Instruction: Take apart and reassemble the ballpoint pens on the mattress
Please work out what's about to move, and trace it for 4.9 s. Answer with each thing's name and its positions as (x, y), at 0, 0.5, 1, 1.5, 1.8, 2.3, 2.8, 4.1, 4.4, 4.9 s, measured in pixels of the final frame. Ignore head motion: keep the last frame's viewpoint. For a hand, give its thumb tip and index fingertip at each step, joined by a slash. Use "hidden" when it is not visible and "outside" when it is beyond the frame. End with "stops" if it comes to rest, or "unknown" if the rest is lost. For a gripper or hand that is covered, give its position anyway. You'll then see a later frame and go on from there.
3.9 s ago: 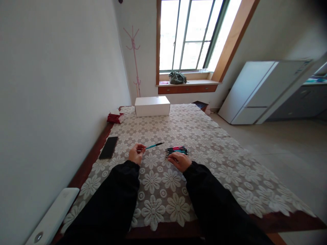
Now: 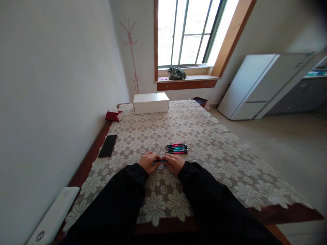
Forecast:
teal ballpoint pen barrel: (164, 161) (165, 159) (167, 159) (167, 159) (166, 160) hidden hidden (170, 156) stops
black pen grip section: (157, 161) (155, 160) (153, 158) (155, 160) (155, 161) (155, 158) stops
left hand: (161, 163)/(160, 162) (159, 160)/(158, 162) (153, 160)/(156, 159) (157, 163)/(159, 163) (158, 163)/(159, 160) (153, 161)/(156, 159) (152, 160)/(155, 157) (151, 159)/(155, 156) (151, 158)/(155, 156) (153, 158)/(156, 158)
right hand: (163, 162)/(161, 161) (165, 161)/(163, 159) (166, 161)/(163, 160) (164, 161)/(163, 159) (163, 162)/(162, 162) (168, 162)/(164, 161) (169, 162)/(161, 160) (169, 158)/(169, 157) (167, 159)/(166, 159) (168, 158)/(166, 158)

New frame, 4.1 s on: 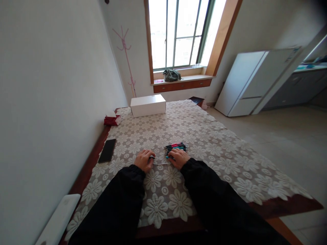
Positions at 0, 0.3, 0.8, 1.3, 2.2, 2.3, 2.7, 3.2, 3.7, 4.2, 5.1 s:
left hand: (151, 161)/(155, 158) (151, 160)/(155, 158) (153, 161)/(156, 161) (157, 166)/(158, 164) (158, 166)/(158, 166) (158, 166)/(158, 167) (155, 165)/(158, 164) (158, 168)/(158, 168) (150, 160)/(154, 158) (151, 163)/(155, 162) (155, 166)/(156, 166)
right hand: (169, 159)/(169, 158) (167, 160)/(166, 160) (168, 159)/(165, 160) (171, 159)/(168, 158) (167, 158)/(167, 160) (167, 159)/(167, 160) (171, 156)/(168, 159) (168, 157)/(168, 158) (170, 156)/(169, 158) (166, 162)/(166, 163) (165, 166)/(166, 166)

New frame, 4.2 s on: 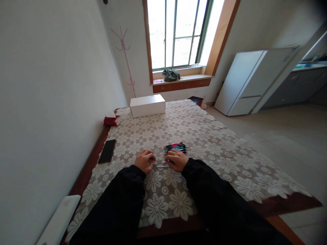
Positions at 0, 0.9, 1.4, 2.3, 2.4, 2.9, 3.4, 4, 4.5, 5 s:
teal ballpoint pen barrel: (170, 161) (170, 163) hidden hidden hidden (172, 161) (169, 161) (171, 157) stops
left hand: (151, 162)/(155, 161) (155, 166)/(156, 165) (158, 166)/(158, 167) (161, 165)/(160, 161) (161, 165)/(160, 163) (159, 163)/(159, 162) (159, 162)/(159, 162) (159, 161)/(159, 161) (157, 167)/(158, 165) (155, 160)/(156, 161)
right hand: (166, 162)/(166, 163) (165, 166)/(166, 165) (162, 167)/(164, 166) (162, 162)/(162, 162) (161, 162)/(162, 163) (167, 161)/(167, 159) (164, 162)/(164, 162) (168, 153)/(167, 150) (173, 150)/(171, 148) (172, 150)/(171, 148)

